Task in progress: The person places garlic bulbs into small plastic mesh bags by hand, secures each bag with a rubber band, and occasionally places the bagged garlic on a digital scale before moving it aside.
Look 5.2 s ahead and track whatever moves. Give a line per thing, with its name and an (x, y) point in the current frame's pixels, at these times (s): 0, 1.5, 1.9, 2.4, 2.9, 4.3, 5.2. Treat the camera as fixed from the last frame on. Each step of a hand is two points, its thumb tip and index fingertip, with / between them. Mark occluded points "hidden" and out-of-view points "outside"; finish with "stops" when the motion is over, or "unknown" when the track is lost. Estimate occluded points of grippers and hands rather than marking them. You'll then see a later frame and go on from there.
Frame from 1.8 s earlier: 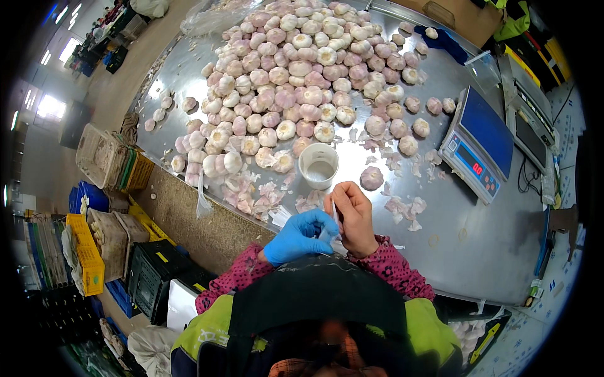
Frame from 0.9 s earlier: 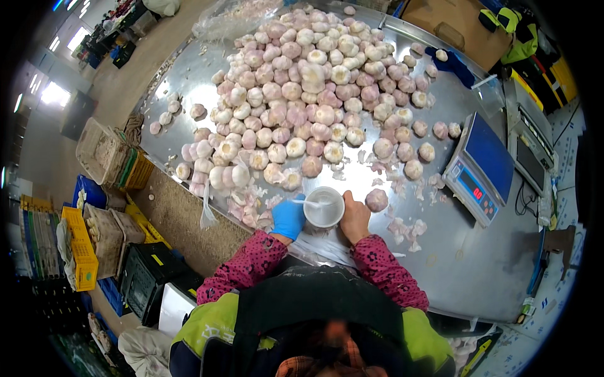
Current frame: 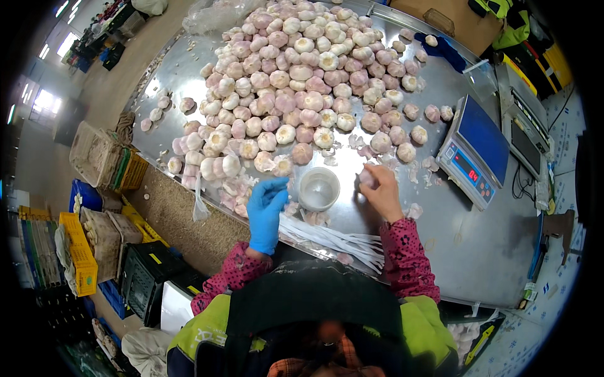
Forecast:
white plastic tube: (318, 189) (326, 190) (327, 192) (323, 190) (320, 189) (321, 189) (304, 161)
white mesh bag: (318, 191) (326, 190) (327, 192) (323, 190) (318, 191) (481, 134) (486, 153)
pinkish garlic bulb: (369, 177) hidden hidden hidden hidden (472, 121) (426, 145)
pinkish garlic bulb: hidden (322, 187) (322, 187) (322, 187) hidden (480, 132) (430, 156)
pale pink-white garlic bulb: hidden hidden (336, 93) (336, 151) (318, 185) (485, 143) (486, 153)
left hand: (285, 195)/(282, 181) (326, 210)/(330, 181) (328, 217)/(331, 183) (326, 212)/(308, 165) (298, 191)/(303, 197) (323, 203)/(333, 173) (343, 211)/(351, 194)
right hand: (366, 185)/(367, 167) (340, 89)/(343, 79) (335, 100)/(337, 86) (337, 170)/(332, 139) (323, 188)/(324, 159) (494, 152)/(494, 152) (495, 149)/(492, 156)

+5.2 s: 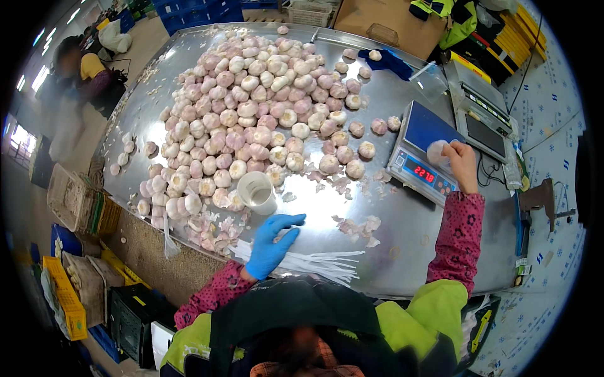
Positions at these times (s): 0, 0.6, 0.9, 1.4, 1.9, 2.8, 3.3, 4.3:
white mesh bag: (439, 154) (323, 210) (303, 208) (308, 211) (311, 214) (295, 198) (304, 222) (295, 233)
pinkish garlic bulb: (376, 159) (321, 193) (308, 191) (307, 194) (308, 198) (294, 182) hidden hidden
pinkish garlic bulb: (382, 168) (322, 203) (305, 202) (308, 206) (311, 210) (295, 193) hidden hidden
pale pink-white garlic bulb: (438, 154) (323, 214) (300, 214) (310, 221) (312, 226) (296, 205) (304, 222) (295, 233)
left hand: (296, 233)/(302, 217) (315, 217)/(331, 224) (302, 221)/(314, 231) (308, 233)/(313, 238) (312, 237)/(318, 240) (302, 208)/(312, 219) (295, 224)/(295, 218) (279, 227)/(280, 230)
right hand: (447, 148)/(446, 155) (321, 251)/(326, 251) (316, 254)/(316, 257) (317, 189)/(310, 186) (324, 185)/(302, 199) (304, 252)/(302, 264) (311, 218)/(317, 223) (309, 227)/(303, 218)

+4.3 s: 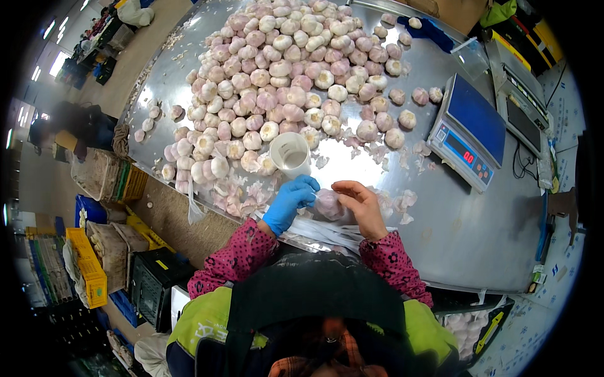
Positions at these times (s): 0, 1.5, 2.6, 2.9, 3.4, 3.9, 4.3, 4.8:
white mesh bag: (327, 203) (324, 206) (328, 206) (323, 207) (327, 229) (303, 224) (246, 197) (246, 195)
pale pink-white garlic bulb: (327, 203) (328, 203) (328, 199) (320, 202) (300, 206) (264, 204) (184, 169) (148, 128)
left hand: (311, 195)/(311, 198) (321, 209)/(316, 196) (327, 214)/(325, 189) (332, 221)/(322, 189) (311, 217)/(322, 187) (274, 203)/(292, 184) (215, 182)/(217, 153) (159, 130)/(159, 129)
right hand: (343, 197)/(337, 187) (323, 217)/(325, 191) (332, 215)/(328, 189) (331, 212)/(325, 188) (325, 220)/(311, 198) (305, 231)/(283, 199) (283, 221)/(255, 211) (288, 216)/(266, 210)

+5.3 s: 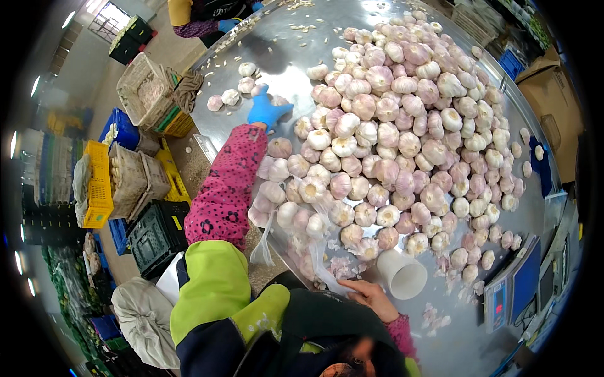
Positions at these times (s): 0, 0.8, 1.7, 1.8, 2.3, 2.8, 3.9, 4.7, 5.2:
white mesh bag: (324, 267) (322, 266) (323, 266) (322, 266) (321, 269) (316, 269) (419, 261) (404, 308) (392, 301)
pale pink-white garlic bulb: (259, 91) (259, 91) (259, 91) (259, 91) (252, 80) (281, 169) hidden hidden hidden
pink garlic bulb with loose skin: (279, 102) (281, 103) (285, 117) (290, 123) stops
left hand: (286, 105)/(269, 89) (291, 113)/(276, 96) (299, 129)/(288, 112) (297, 128)/(291, 113) (278, 85)/(271, 75) (274, 152)/(283, 148) (425, 285)/(439, 274) (397, 316)/(407, 307) (373, 292)/(378, 281)
right hand: (350, 295)/(342, 279) (350, 290)/(344, 274) (348, 286)/(342, 272) (347, 285)/(342, 271) (348, 285)/(343, 271) (342, 288)/(336, 273) (435, 270)/(442, 256) (399, 318)/(400, 318) (414, 315)/(409, 313)

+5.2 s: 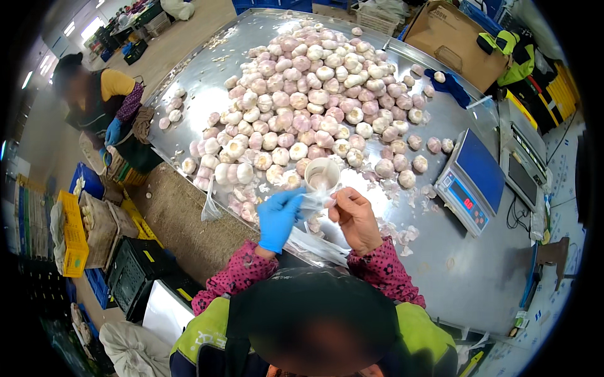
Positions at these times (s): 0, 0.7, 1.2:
white plastic tube: (322, 176) (324, 200) (329, 206)
white mesh bag: (318, 196) (324, 201) (329, 207)
right hand: (341, 195)/(337, 196) (338, 194)/(338, 196) (328, 147)/(318, 138)

